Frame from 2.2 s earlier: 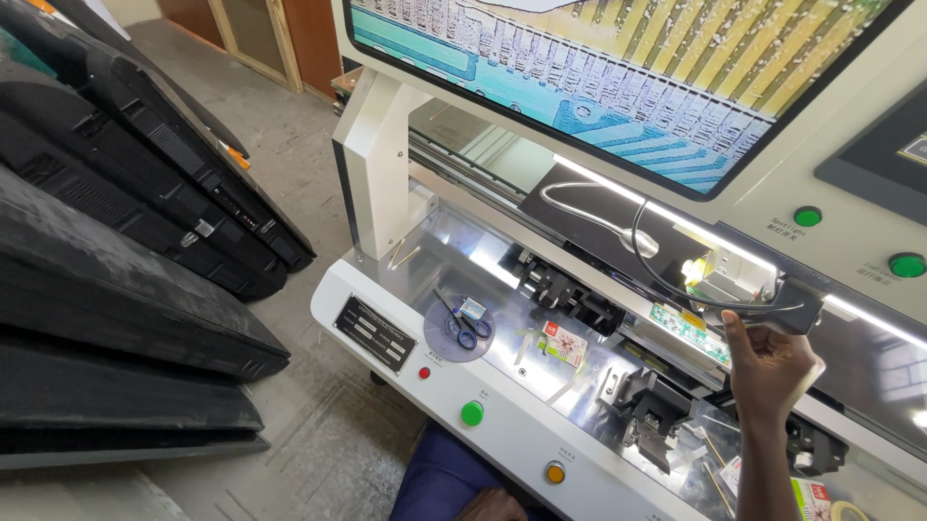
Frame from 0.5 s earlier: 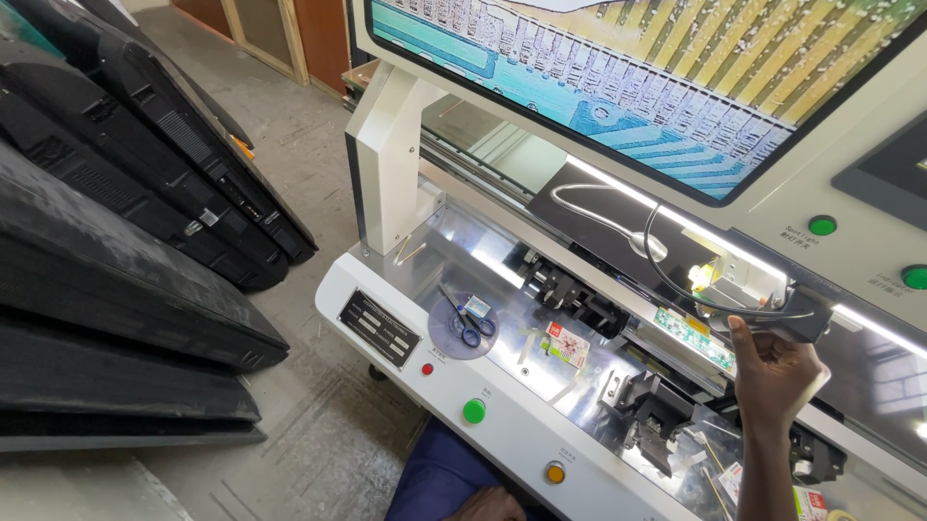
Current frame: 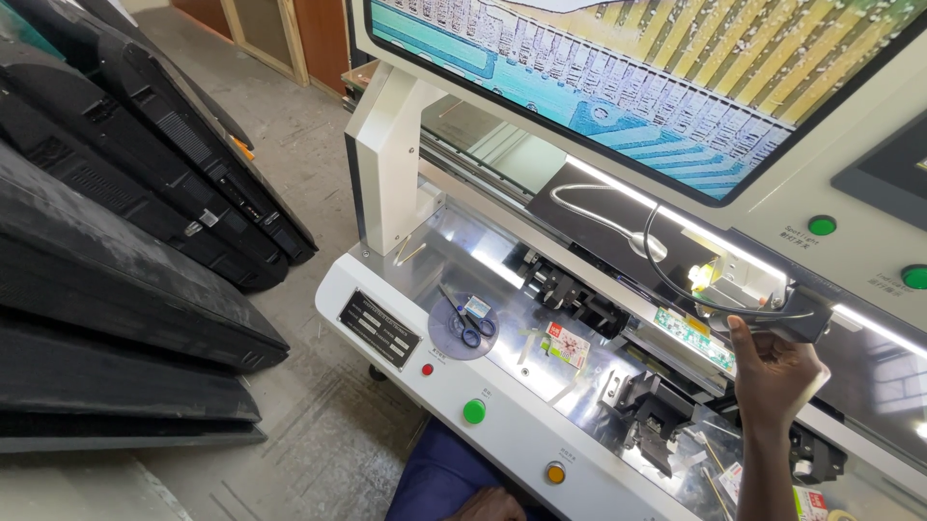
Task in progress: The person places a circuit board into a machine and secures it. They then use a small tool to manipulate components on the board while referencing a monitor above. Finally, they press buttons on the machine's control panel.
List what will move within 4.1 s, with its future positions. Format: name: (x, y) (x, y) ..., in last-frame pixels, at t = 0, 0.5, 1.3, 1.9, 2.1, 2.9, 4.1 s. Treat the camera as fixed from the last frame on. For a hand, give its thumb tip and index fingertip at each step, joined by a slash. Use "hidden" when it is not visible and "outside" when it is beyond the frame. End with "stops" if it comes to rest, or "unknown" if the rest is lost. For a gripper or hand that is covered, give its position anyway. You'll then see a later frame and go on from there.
thin metal tool: hidden hidden hidden (735, 371) (744, 384) (739, 482) (725, 480)
right hand: (739, 318)/(750, 317) (737, 319)/(748, 317) (732, 354)/(748, 361) (729, 369)/(737, 394) (739, 385)/(733, 377) (733, 479)/(726, 466) (713, 474)/(707, 463)

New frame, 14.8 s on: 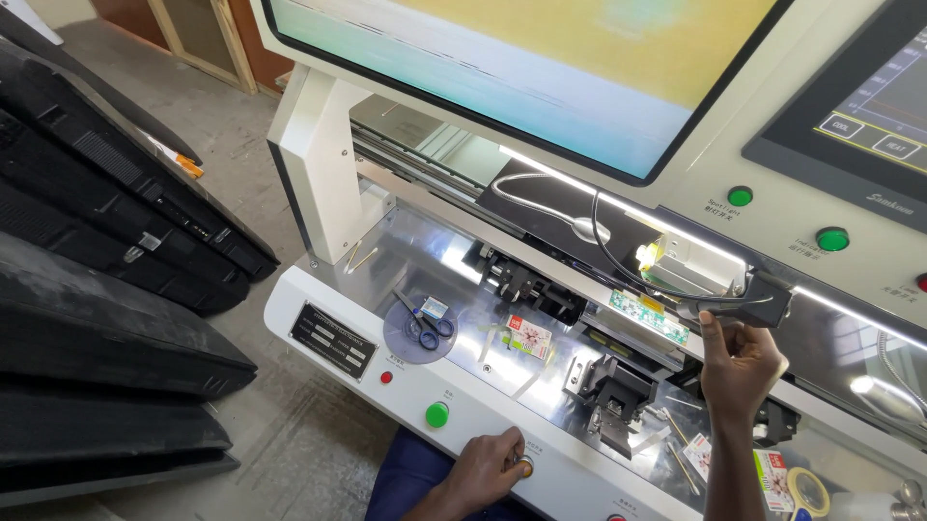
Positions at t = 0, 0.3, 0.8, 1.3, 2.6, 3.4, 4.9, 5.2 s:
short gray film strip: (495, 331) (495, 331) (495, 331) (495, 331) (495, 331) (495, 331) (515, 329) (575, 332)
left hand: (524, 468)/(515, 456) (525, 468)/(515, 456) (525, 467)/(515, 455) (524, 468)/(514, 456) (522, 468)/(513, 456) (520, 446)/(514, 439) (513, 331)/(518, 334) (580, 337)/(576, 338)
right hand: (704, 315)/(715, 332) (705, 315)/(715, 334) (707, 315)/(717, 336) (713, 319)/(721, 340) (712, 318)/(721, 339) (703, 374)/(723, 356) (685, 456)/(683, 443) (678, 424)/(685, 402)

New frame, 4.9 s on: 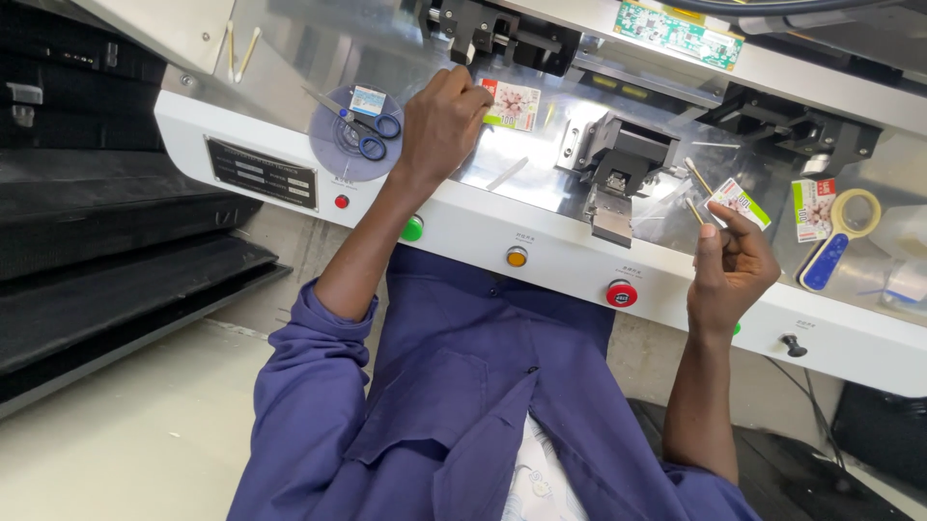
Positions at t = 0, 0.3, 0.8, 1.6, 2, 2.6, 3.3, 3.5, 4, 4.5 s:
short gray film strip: (482, 95) (555, 98) (667, 102) outside (697, 2) outside outside outside hidden hidden
left hand: (479, 100)/(487, 103) (558, 107)/(552, 109) (641, 74)/(640, 75) outside outside outside outside outside (634, 17)/(638, 16) (497, 197)/(503, 188)
right hand: (711, 224)/(712, 206) (704, 204)/(721, 168) (673, 120)/(672, 113) (734, 6)/(743, 7) (735, 29)/(730, 47) (736, 27)/(763, 44) (747, 39)/(785, 41) (751, 40)/(792, 39) (786, 59)/(781, 77) unknown

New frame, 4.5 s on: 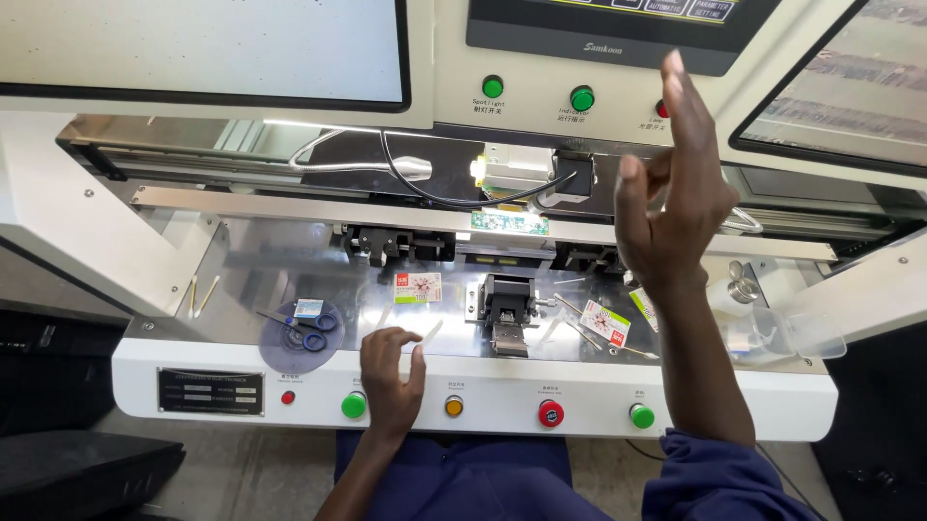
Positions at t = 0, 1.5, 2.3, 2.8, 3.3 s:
left hand: (416, 350)/(419, 342) (446, 455)/(445, 453) (456, 444)/(444, 460) (455, 443)/(444, 457) (454, 442)/(447, 451)
right hand: (625, 155)/(662, 92) (612, 426)/(636, 403) (638, 487)/(638, 517) (559, 445)/(552, 442) (524, 420)/(519, 422)

